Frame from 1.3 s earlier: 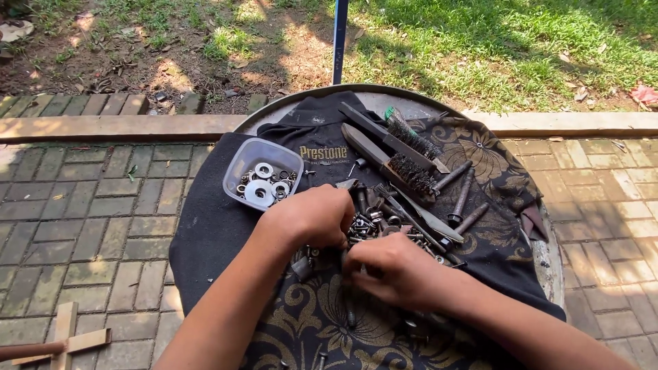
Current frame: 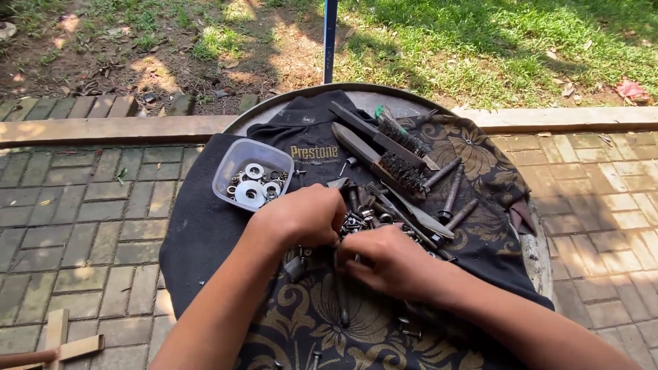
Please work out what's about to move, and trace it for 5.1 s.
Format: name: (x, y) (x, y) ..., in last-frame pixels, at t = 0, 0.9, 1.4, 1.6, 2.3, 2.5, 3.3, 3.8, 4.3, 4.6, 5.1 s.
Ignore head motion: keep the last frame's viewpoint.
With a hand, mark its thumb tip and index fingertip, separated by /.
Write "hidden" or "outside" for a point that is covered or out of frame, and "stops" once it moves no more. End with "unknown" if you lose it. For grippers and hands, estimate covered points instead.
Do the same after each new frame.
left hand: (322, 237)/(332, 240) (334, 246)/(337, 239) (323, 237)/(331, 238) (326, 240)/(331, 239) (332, 247)/(334, 238) (334, 246)/(336, 237) (320, 237)/(328, 240) (320, 239)/(329, 242) (327, 237)/(331, 240) stops
right hand: (344, 264)/(343, 265) (344, 256)/(344, 256) (340, 266)/(343, 265) (339, 275)/(342, 274) (353, 250)/(351, 250) (344, 269)/(343, 266) (342, 277)/(347, 276) (339, 303)/(346, 298) (349, 281)/(349, 284) (350, 288)/(350, 291) (356, 269)/(359, 268)

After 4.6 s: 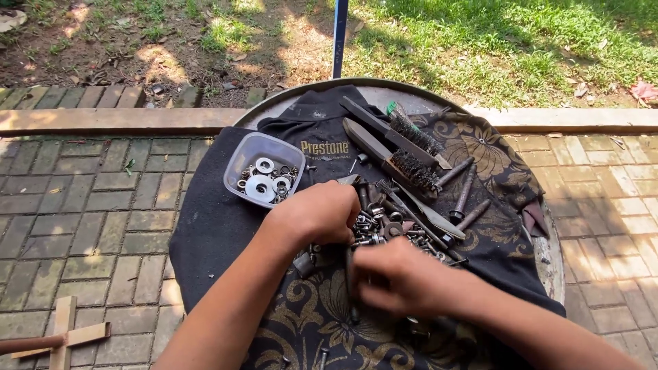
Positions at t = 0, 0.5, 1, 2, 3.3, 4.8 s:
left hand: (342, 238)/(343, 236) (341, 236)/(342, 235) (340, 234)/(343, 234) (345, 238)/(343, 233) (347, 241)/(343, 232) (355, 242)/(349, 232)
right hand: (361, 286)/(361, 289) (367, 267)/(370, 265) (363, 273)/(360, 274) (357, 289)/(367, 279) (360, 281)/(349, 281) (354, 290)/(352, 295)

